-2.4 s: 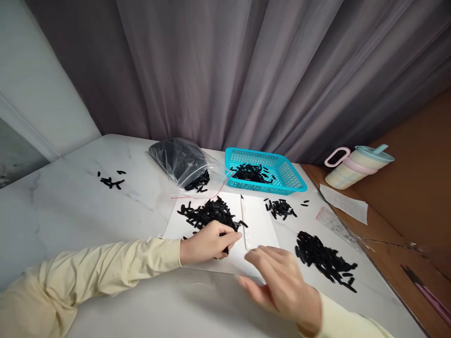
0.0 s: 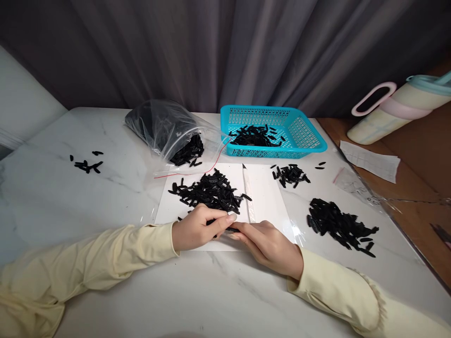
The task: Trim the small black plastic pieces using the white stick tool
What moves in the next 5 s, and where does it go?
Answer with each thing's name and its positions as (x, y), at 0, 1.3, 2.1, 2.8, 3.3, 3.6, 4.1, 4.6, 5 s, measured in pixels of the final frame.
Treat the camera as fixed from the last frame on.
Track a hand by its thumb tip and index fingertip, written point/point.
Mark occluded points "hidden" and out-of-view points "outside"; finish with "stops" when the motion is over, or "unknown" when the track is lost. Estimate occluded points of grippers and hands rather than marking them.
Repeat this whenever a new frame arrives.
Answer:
left hand: (233, 217)/(215, 238) (234, 216)/(212, 242) (234, 217)/(213, 241) (234, 217)/(217, 239) (234, 217)/(218, 239) (234, 218)/(219, 237) (235, 212)/(218, 228) (226, 194)/(224, 226) (225, 191)/(239, 216)
right hand: (237, 236)/(228, 229) (237, 237)/(229, 230) (235, 237)/(230, 232) (237, 237)/(229, 230) (238, 235)/(228, 229) (236, 237)/(228, 229) (237, 234)/(230, 229) (278, 130)/(282, 125) (226, 233)/(220, 222)

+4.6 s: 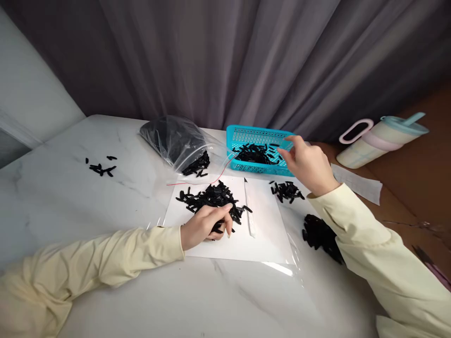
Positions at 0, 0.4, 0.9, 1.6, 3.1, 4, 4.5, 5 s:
small black plastic piece: hidden hidden (228, 232) (239, 235) (247, 240) (353, 233) hidden hidden
left hand: (232, 204)/(228, 234) (231, 201)/(242, 226) (235, 209)/(233, 236) (237, 213)/(241, 232) (241, 235)/(238, 245) (242, 229)/(226, 237) (238, 214)/(245, 222) (238, 211)/(248, 225)
right hand: (277, 152)/(281, 148) (231, 240)/(225, 230) (229, 236)/(229, 232) (246, 239)/(242, 237) (254, 243)/(248, 237) (362, 235)/(353, 234) (248, 236)/(252, 241) (219, 241)/(231, 244)

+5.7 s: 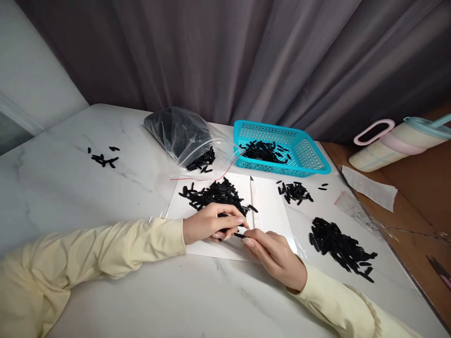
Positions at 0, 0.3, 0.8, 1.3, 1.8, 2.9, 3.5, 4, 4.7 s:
left hand: (246, 219)/(245, 228) (247, 215)/(235, 228) (250, 226)/(235, 235) (250, 232)/(238, 241) (250, 230)/(238, 242) (247, 227)/(237, 242) (248, 226)/(236, 237) (246, 225)/(235, 239) (248, 226)/(235, 241)
right hand: (247, 239)/(246, 249) (253, 240)/(247, 247) (257, 242)/(246, 240) (256, 242)/(246, 242) (254, 242)/(244, 241) (254, 243)/(244, 241) (251, 245)/(243, 238) (252, 243)/(243, 238) (253, 240)/(244, 236)

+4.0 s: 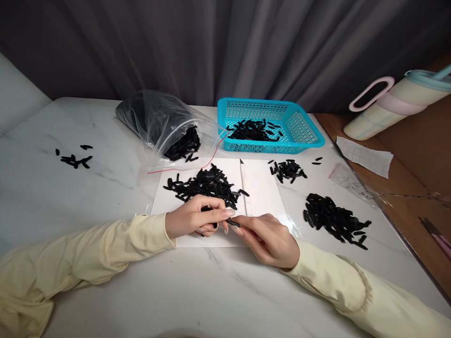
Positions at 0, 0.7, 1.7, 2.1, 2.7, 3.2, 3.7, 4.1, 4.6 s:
white stick tool with blade tip: (245, 188) (245, 188) (245, 188) (245, 188) (245, 188) (246, 190) (259, 193) (256, 192) (330, 183)
handful of black plastic pieces: (207, 210) (207, 211) (206, 210) (206, 210) (210, 217) (212, 219) (218, 224) (213, 224) (209, 215)
left hand: (234, 211)/(223, 227) (235, 212)/(223, 229) (232, 212)/(225, 221) (231, 212)/(225, 221) (234, 213)/(231, 229) (235, 212)/(223, 229) (233, 207)/(223, 227) (233, 207)/(216, 223) (233, 211)/(212, 222)
right hand: (240, 229)/(231, 225) (242, 226)/(232, 223) (240, 224)/(233, 218) (241, 224)/(233, 218) (241, 222)/(234, 219) (246, 177)/(246, 164) (285, 170)/(280, 172) (266, 181)/(250, 178) (286, 191)/(297, 218)

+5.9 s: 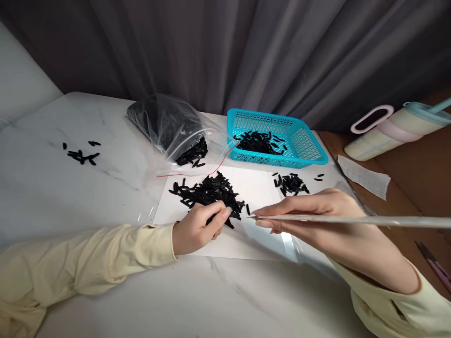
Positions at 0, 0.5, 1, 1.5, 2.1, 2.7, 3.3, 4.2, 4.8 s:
white stick tool with blade tip: (352, 220) (337, 240) (327, 259) (302, 278) (274, 278) (332, 235) (330, 237) (270, 273) (279, 274)
left hand: (229, 211)/(217, 228) (229, 212)/(216, 228) (229, 211)/(215, 228) (227, 209)/(216, 228) (225, 204)/(216, 225) (225, 205)/(216, 224) (226, 207)/(216, 226) (225, 203)/(217, 224) (226, 201)/(218, 221)
right hand: (264, 220)/(260, 222) (251, 223)/(247, 230) (249, 223)/(243, 235) (252, 229)/(233, 227) (247, 229)/(235, 231) (244, 209)/(255, 225) (241, 216)/(251, 230) (246, 227)/(233, 228) (239, 224)/(235, 227)

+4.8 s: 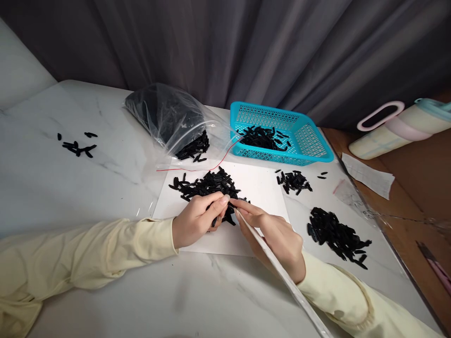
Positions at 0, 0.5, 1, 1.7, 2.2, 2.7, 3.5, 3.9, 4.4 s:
white stick tool with blade tip: (282, 272) (336, 254) (347, 216) (345, 222) (344, 230) (268, 276) (342, 244) (342, 257) (283, 275)
right hand: (242, 221)/(237, 224) (243, 207)/(247, 218) (244, 209)/(263, 224) (245, 211)/(262, 229) (244, 211)/(258, 230) (249, 226)/(233, 222) (246, 214)/(255, 229) (249, 216)/(252, 228) (251, 221)/(236, 219)

